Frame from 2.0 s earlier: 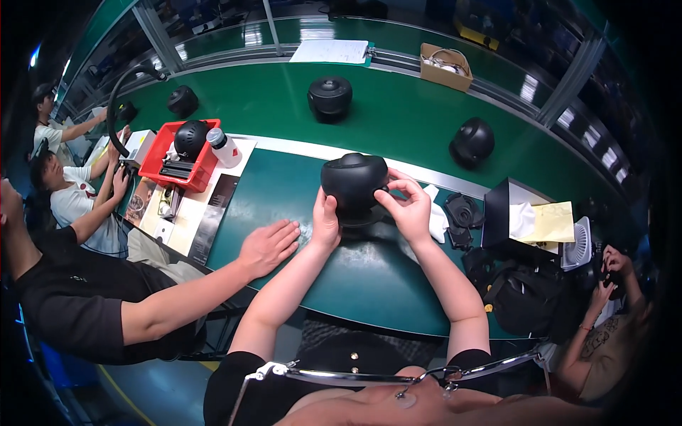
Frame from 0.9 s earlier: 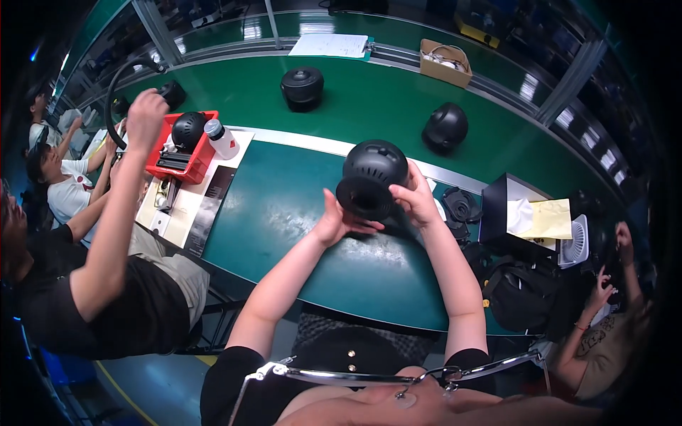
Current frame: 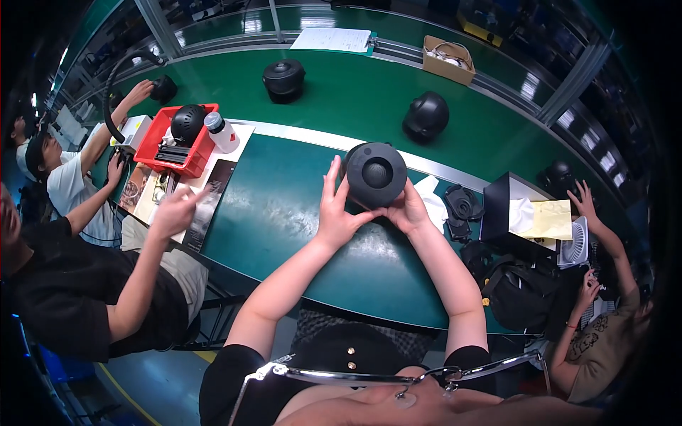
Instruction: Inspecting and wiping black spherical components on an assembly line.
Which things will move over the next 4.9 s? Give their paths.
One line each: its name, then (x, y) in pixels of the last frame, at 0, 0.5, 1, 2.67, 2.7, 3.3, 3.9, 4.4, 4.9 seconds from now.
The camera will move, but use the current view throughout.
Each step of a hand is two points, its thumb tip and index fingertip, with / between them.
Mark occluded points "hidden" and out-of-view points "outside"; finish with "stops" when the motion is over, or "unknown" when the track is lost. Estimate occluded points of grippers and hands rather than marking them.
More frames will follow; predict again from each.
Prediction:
black spherical device with stand: (376, 175) (365, 182) (361, 181) (378, 197) (380, 199) (382, 196) (371, 148) (430, 112) (394, 114)
black spherical device with stand: (426, 116) (426, 116) (426, 116) (426, 116) (426, 116) (426, 116) (426, 116) (426, 116) (249, 83)
white wiping cloth: (432, 199) (432, 199) (424, 208) (409, 182) (414, 185) (425, 206) (384, 189) stops
left hand: (379, 213)/(356, 165) (377, 215)/(357, 164) (373, 211)/(350, 163) (376, 225)/(379, 181) (376, 227)/(382, 184) (376, 226)/(378, 194) (383, 221)/(362, 171) (378, 195)/(373, 175) (343, 176)/(339, 163)
right hand: (402, 171)/(383, 167) (400, 166)/(366, 177) (408, 178)/(406, 177) (412, 172)/(408, 165) (419, 172)/(414, 166) (423, 186)/(423, 177) (419, 147)/(408, 137) (426, 115)/(439, 93) (295, 115)/(287, 83)

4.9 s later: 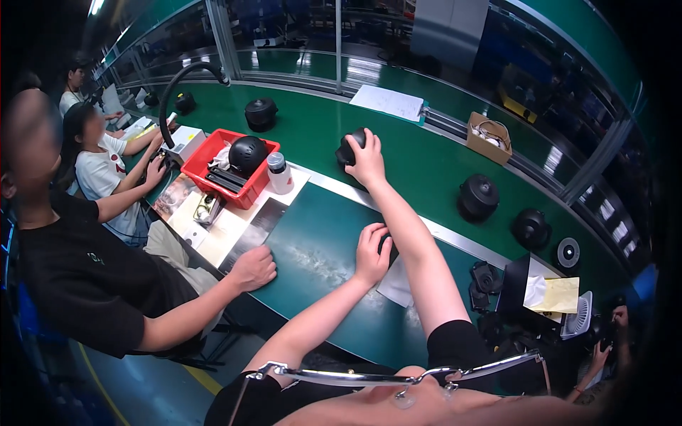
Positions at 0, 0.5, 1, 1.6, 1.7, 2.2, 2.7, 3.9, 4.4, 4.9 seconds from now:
black spherical device with stand: (354, 150) (401, 261) (387, 271) (378, 265) (381, 261) (389, 257) (380, 257) (387, 248) (376, 249) (381, 255)
black spherical device with stand: (531, 228) (531, 228) (531, 228) (531, 228) (531, 228) (531, 228) (531, 228) (531, 228) (531, 228) (457, 191)
left hand: (388, 239)/(385, 226) (400, 262)/(403, 227) (401, 279)/(394, 251) (388, 305)/(371, 238) (391, 301)/(370, 240) (403, 285)/(384, 245) (386, 258)/(377, 244) (381, 247)/(377, 234) (370, 246)/(365, 235) (375, 252)/(371, 237)
right hand: (348, 172)/(347, 139) (417, 290)/(400, 277) (399, 297)/(412, 268) (393, 291)/(399, 263) (394, 290)/(399, 260) (381, 298)/(408, 257) (376, 298)/(400, 256) (483, 190)/(506, 169) (468, 205)/(485, 188) (433, 180)/(449, 156)

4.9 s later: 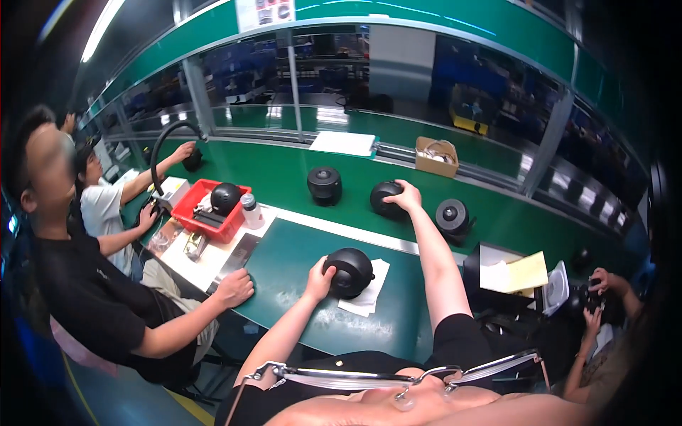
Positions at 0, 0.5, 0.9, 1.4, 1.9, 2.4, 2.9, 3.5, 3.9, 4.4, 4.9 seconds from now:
black spherical device with stand: (347, 273) (355, 268) (355, 268) (350, 269) (346, 275) (398, 242) (382, 230) (409, 240) (421, 240) stops
black spherical device with stand: (388, 199) (319, 231) (316, 232) stops
black spherical device with stand: (452, 218) (452, 218) (435, 218) (384, 207) (349, 230) stops
left hand: (336, 266)/(334, 257) (317, 242)/(298, 229) (323, 239)/(297, 230) (339, 265)/(329, 246) (330, 260)/(336, 259) (373, 215)/(383, 223) (358, 209)/(373, 214) (387, 228)/(408, 234) (411, 238)/(407, 211) (422, 265)/(415, 217) (416, 247)/(417, 228)
right hand: (386, 202)/(399, 179) (342, 223)/(339, 219) (424, 224)/(434, 188) (380, 207)/(403, 186) (371, 254)/(375, 232) (441, 230)/(419, 232) (469, 253)/(472, 249) (431, 247)/(441, 219) (449, 235)/(435, 227) stops

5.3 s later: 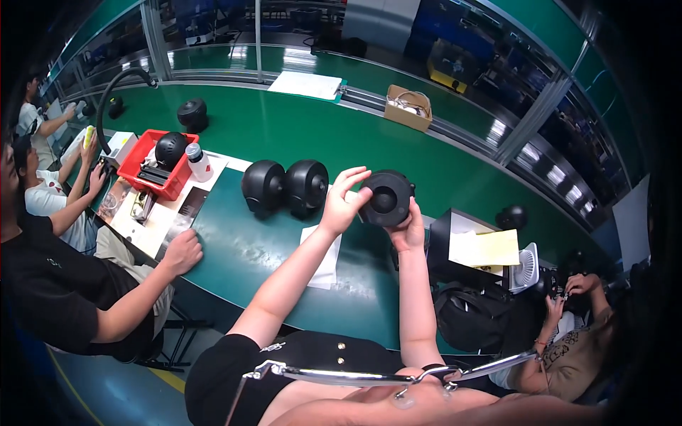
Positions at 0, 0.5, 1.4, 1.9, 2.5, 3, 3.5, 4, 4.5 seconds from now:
black spherical device with stand: (386, 198) (377, 193) (328, 236) (327, 223) (331, 228) (348, 219) (396, 176) (401, 164) (382, 161)
left hand: (372, 196)/(369, 173) (333, 174)/(348, 187) (298, 250)/(293, 229) (275, 235)/(275, 225) (286, 241)/(289, 230) (281, 232)/(283, 215) (316, 223)/(288, 198) (314, 197)/(280, 184) (305, 196)/(277, 184)
right hand: (412, 197)/(401, 186) (378, 226)/(401, 181) (323, 261)/(320, 224) (329, 247)/(328, 211) (327, 253)/(328, 217) (365, 212)/(355, 200) (390, 175)/(409, 155) (383, 181)/(405, 148) (371, 167)/(374, 144)

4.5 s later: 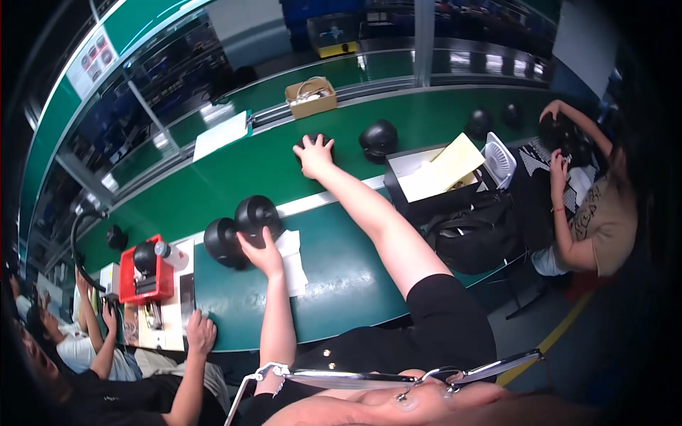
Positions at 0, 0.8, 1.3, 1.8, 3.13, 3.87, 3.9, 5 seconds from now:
black spherical device with stand: (313, 158) (287, 163) stops
black spherical device with stand: (378, 140) (347, 146) (325, 251) (312, 273) (284, 244) (339, 233) (338, 234) (249, 297)
left hand: (265, 229)/(239, 233) (287, 239)/(255, 232) (349, 272)/(322, 225) (309, 250)/(307, 246) (248, 236)/(266, 225) (316, 249)/(309, 230) (334, 258)/(307, 227) (274, 306)/(243, 297)
right hand: (307, 168)/(298, 148) (331, 162)/(338, 119) (335, 287)/(352, 222) (333, 299)/(318, 249) (383, 226)/(383, 220) (369, 221)/(339, 222) (369, 221)/(340, 222) (295, 264)/(298, 256)

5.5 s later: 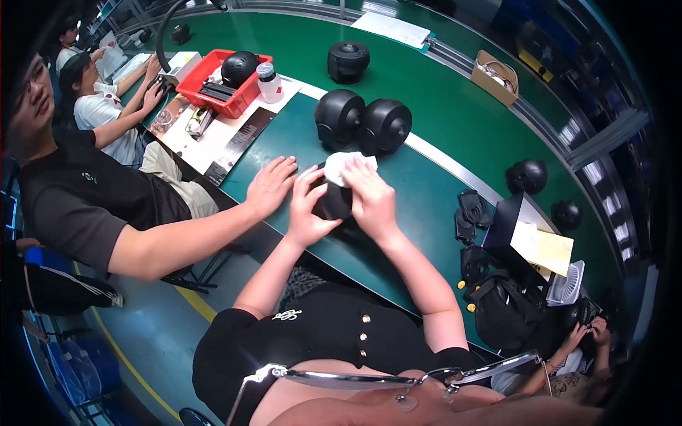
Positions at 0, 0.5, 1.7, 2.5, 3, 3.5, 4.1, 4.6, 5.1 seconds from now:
black spherical device with stand: (331, 195) (350, 186) (436, 192) (456, 49) (421, 58) stops
black spherical device with stand: (526, 177) (526, 177) (526, 177) (526, 177) (481, 120) (443, 178) (418, 153) (422, 174) (413, 192)
black spherical device with stand: (566, 215) (566, 215) (566, 215) (566, 215) (566, 215) (566, 215) (566, 215) (512, 155) (424, 137)
white wiping cloth: (343, 166) (394, 174) hidden (414, 219) (414, 219) (414, 219) (414, 219) (414, 219) hidden
left hand: (341, 213)/(331, 182) (345, 211)/(334, 180) (406, 221)/(401, 180) (418, 192)/(423, 179) (418, 186)/(422, 176) (400, 146)/(427, 159) (365, 146)/(392, 145) (395, 153)/(423, 166) (404, 158)/(432, 175)
right hand: (354, 187)/(342, 170) (408, 189)/(394, 171) (429, 207)/(418, 180) (437, 101)/(448, 69) (459, 132)/(478, 111) (440, 200)/(454, 155) (439, 179)/(440, 175) (515, 136)/(541, 146) (442, 149)/(452, 131)

